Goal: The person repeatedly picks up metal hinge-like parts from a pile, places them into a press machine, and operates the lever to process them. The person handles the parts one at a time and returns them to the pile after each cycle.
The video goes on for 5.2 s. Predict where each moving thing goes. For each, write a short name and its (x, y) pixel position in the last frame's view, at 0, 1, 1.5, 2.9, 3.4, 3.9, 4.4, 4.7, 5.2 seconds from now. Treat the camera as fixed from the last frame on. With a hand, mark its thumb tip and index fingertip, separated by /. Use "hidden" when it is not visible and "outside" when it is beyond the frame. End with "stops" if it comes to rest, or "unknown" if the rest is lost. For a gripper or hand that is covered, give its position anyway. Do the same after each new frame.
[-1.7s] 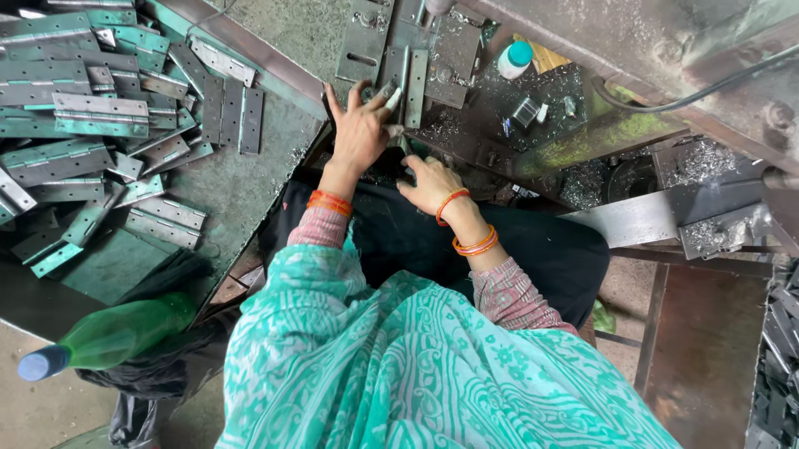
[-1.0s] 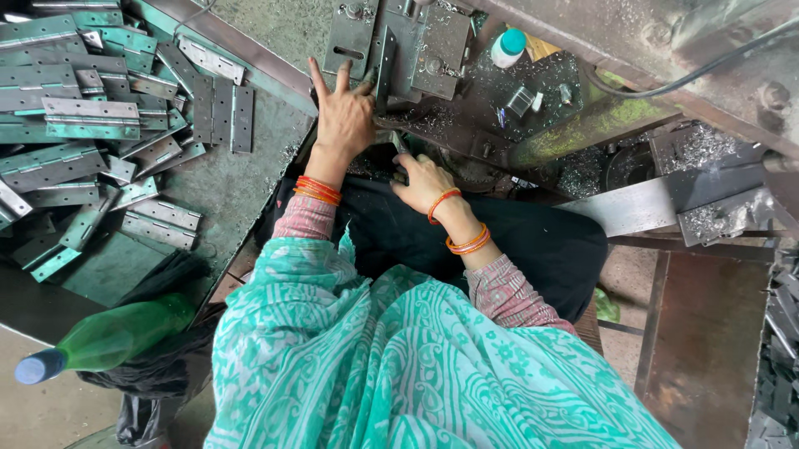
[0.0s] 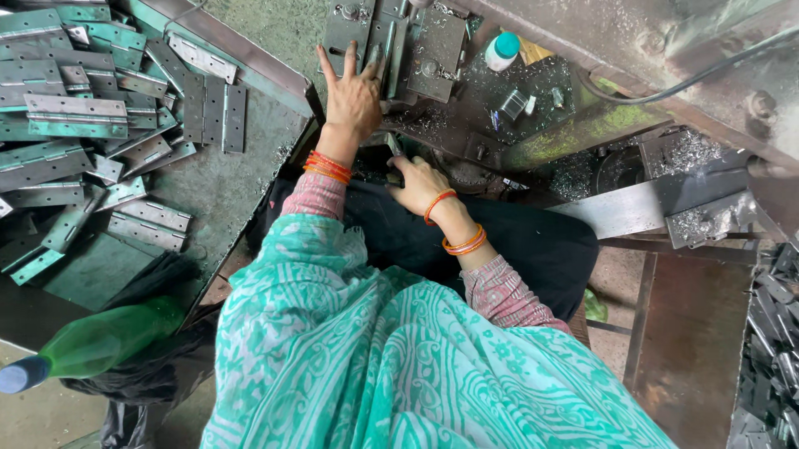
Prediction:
press lever with black grip: (396, 153) (397, 171) (396, 169) (401, 175) (399, 152) (402, 154) (405, 167) (399, 162) (392, 158)
steel hinge: (388, 59) (393, 43) (394, 27) (405, 39) (403, 21) (409, 31) (419, 36) (407, 17) (381, 80)
left hand: (377, 98)/(382, 59) (392, 85)/(388, 53) (384, 58)/(383, 31) (397, 64)/(395, 51) (395, 40)/(394, 41) (394, 43)/(395, 46) (402, 34)/(403, 33) (390, 40)/(390, 23) (370, 130)/(370, 104)
right hand: (390, 192)/(392, 164) (390, 210)/(391, 189) (389, 202)/(391, 179) (392, 208)/(393, 191) (402, 190)/(397, 162) (399, 195)/(399, 165) (396, 212)/(397, 189) (394, 204)/(397, 176) (388, 193)/(392, 170)

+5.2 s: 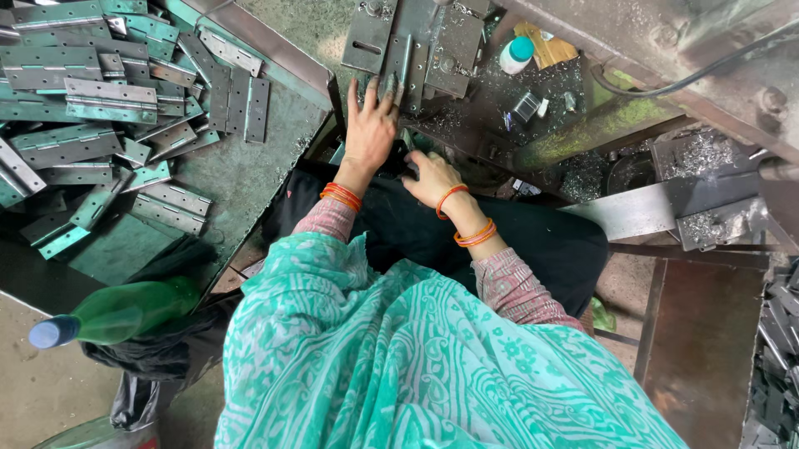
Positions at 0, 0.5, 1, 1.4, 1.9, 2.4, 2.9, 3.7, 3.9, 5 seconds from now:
steel hinge: (406, 71) (414, 94) (416, 58) (412, 49) (412, 44) (412, 34) (425, 23) (422, 19) (422, 21) hidden
left hand: (391, 118)/(393, 93) (393, 100)/(386, 94) (392, 58)/(377, 35) (409, 92)/(401, 64) (403, 72)/(403, 54) (404, 52)/(404, 45) (415, 40)/(416, 33) (410, 37)/(411, 33) (412, 30)/(413, 29) (256, 152)/(238, 135)
right hand: (403, 179)/(408, 158) (441, 125)/(449, 106) (432, 99)/(428, 80) (409, 156)/(413, 129) (403, 193)/(402, 168) (399, 190)/(400, 167) (409, 174)/(413, 151) (404, 181)/(404, 159) (396, 192)/(402, 174) (396, 171)/(398, 151)

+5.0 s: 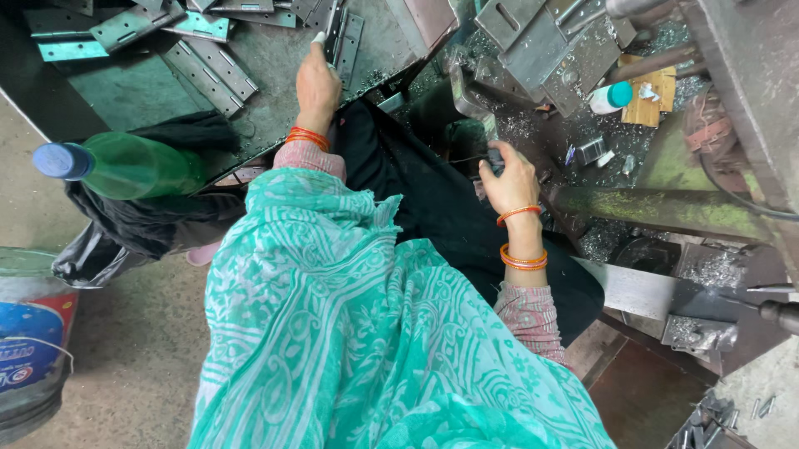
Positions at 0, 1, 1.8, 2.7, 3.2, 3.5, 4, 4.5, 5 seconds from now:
press lever with black grip: (491, 135) (520, 141) (507, 164) (493, 169) (497, 167) (521, 139) (498, 168) (508, 147) (494, 171)
steel hinge: (332, 25) (583, 75) (607, 65) (588, 57) (605, 53) (609, 45) (614, 48) (599, 37) (617, 36)
left hand: (331, 66)/(322, 39) (513, 79)/(517, 49) (531, 94)/(536, 67) (530, 75)/(522, 64) (535, 78)/(542, 53) (540, 72)/(543, 53) (555, 63)/(559, 43) (546, 55)/(548, 32) (566, 47)/(574, 21)
right hand: (481, 162)/(491, 144) (493, 170)/(506, 151) (474, 201)/(493, 175) (462, 200)/(473, 181) (464, 196)/(478, 176) (486, 167)/(503, 152) (466, 191)/(481, 170) (476, 179)/(491, 156) (462, 199)/(475, 177)

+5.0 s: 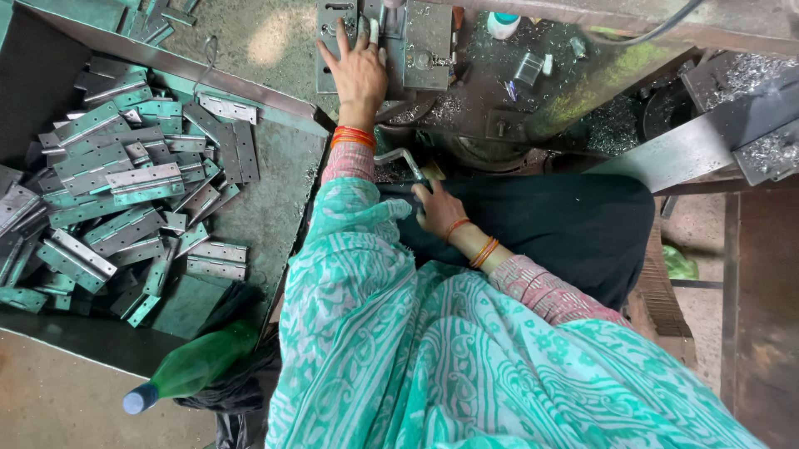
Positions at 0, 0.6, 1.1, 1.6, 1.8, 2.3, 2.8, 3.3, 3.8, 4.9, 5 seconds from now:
press lever with black grip: (416, 173) (409, 150) (411, 154) (411, 154) (411, 154) (412, 170) (410, 167) (399, 141) (404, 151) (388, 177) (384, 182)
steel hinge: (383, 20) (380, 77) (385, 108) (381, 83) (380, 69) (382, 54) (380, 37) (382, 25) (377, 18) hidden hidden
steel hinge: (218, 251) (218, 251) (218, 251) (218, 251) (218, 251) (218, 251) (218, 251) (218, 251) (218, 251) (218, 251) (202, 266)
left hand: (381, 46)/(371, 23) (377, 129)/(372, 101) (358, 117)/(346, 114) (362, 103)/(340, 68) (387, 125)/(369, 89) (381, 93)/(373, 72) (375, 70)/(370, 45) (379, 50)/(373, 35) (380, 50)/(371, 32) (255, 223)/(228, 215) (229, 254)/(200, 261)
right hand: (418, 211)/(413, 186) (410, 187)/(412, 165) (418, 136)/(425, 106) (414, 114)/(410, 98) (406, 124)/(391, 101) (415, 207)/(412, 182) (413, 205)/(411, 179) (409, 180)/(407, 156) (410, 189)/(406, 159) (399, 198)/(395, 178) (397, 204)/(394, 184)

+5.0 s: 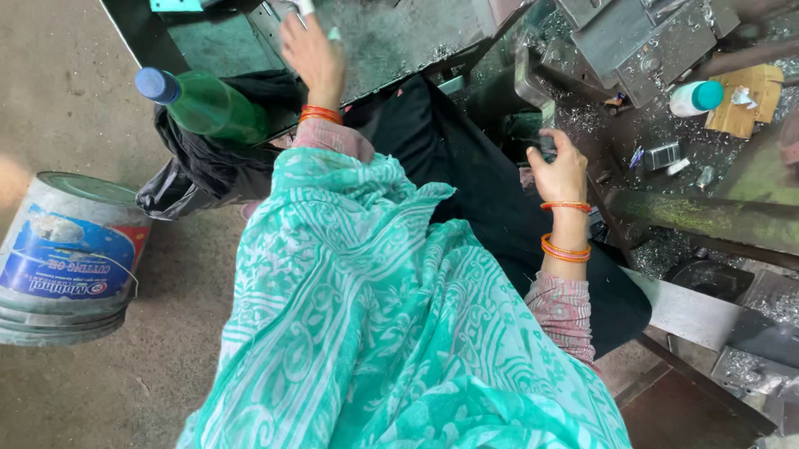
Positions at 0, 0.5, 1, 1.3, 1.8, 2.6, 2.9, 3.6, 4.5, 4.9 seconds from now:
press lever with black grip: (548, 122) (546, 120) (552, 116) (554, 119) (567, 116) (571, 117) (552, 135) (559, 134) (549, 140) (547, 131)
steel hinge: (285, 15) (300, 27) (398, 21) (408, 16) (413, 14) (619, 12) (632, 8) (635, 6) (623, 24) (625, 11)
steel hinge: (268, 31) (286, 37) (407, 24) (421, 26) (414, 28) (404, 32) stops
left hand: (334, 34)/(306, 9) (328, 51)/(297, 33) (397, 57)/(405, 39) (408, 49)/(423, 23) (428, 23)/outside (586, 83)/(626, 47) (596, 77)/(640, 39) (634, 29)/(634, 10) (630, 32)/(642, 9) (628, 20)/(639, 3)
right hand: (531, 149)/(544, 132) (529, 148)/(543, 130) (534, 144)/(549, 125) (535, 147)/(548, 128) (537, 145)/(554, 127) (536, 149)/(559, 129) (517, 172)/(538, 148) (529, 160)/(551, 139) (514, 171)/(534, 151) (513, 166)/(533, 141)

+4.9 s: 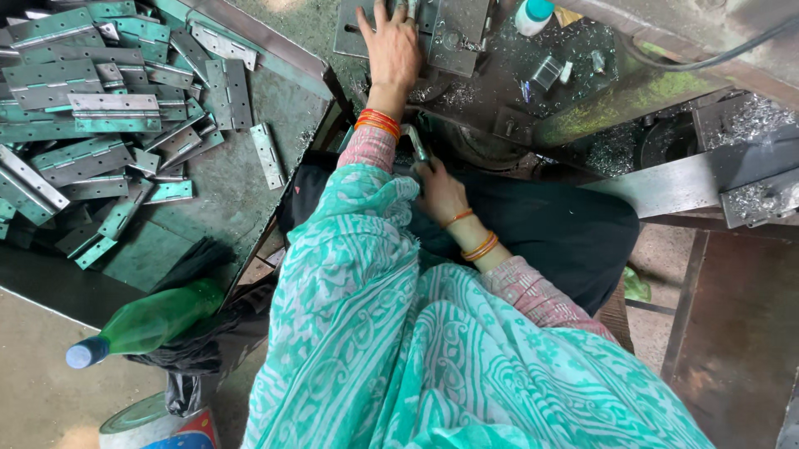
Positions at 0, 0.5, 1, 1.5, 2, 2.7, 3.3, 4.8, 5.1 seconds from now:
press lever with black grip: (419, 151) (420, 130) (423, 154) (420, 139) (419, 137) (420, 136) (415, 155) (415, 128) (417, 145)
steel hinge: (417, 12) (420, 12) (425, 3) (408, 31) (404, 53) (407, 48) (407, 21) outside outside
left hand: (408, 34)/(408, 16) (413, 26)/(408, 17) (416, 4)/(410, 2) (404, 84)/(395, 66) (389, 87)/(388, 66) (392, 77)/(373, 36) (395, 70)/(393, 43) (407, 22)/(405, 14) (408, 7)/(408, 3)
right hand: (417, 194)/(416, 165) (420, 173)/(420, 144) (417, 194)/(420, 170) (417, 179)/(420, 152) (412, 156)/(422, 127) (429, 92)/(419, 67) (411, 203)/(405, 174) (419, 166)/(420, 137) (413, 185)/(416, 155)

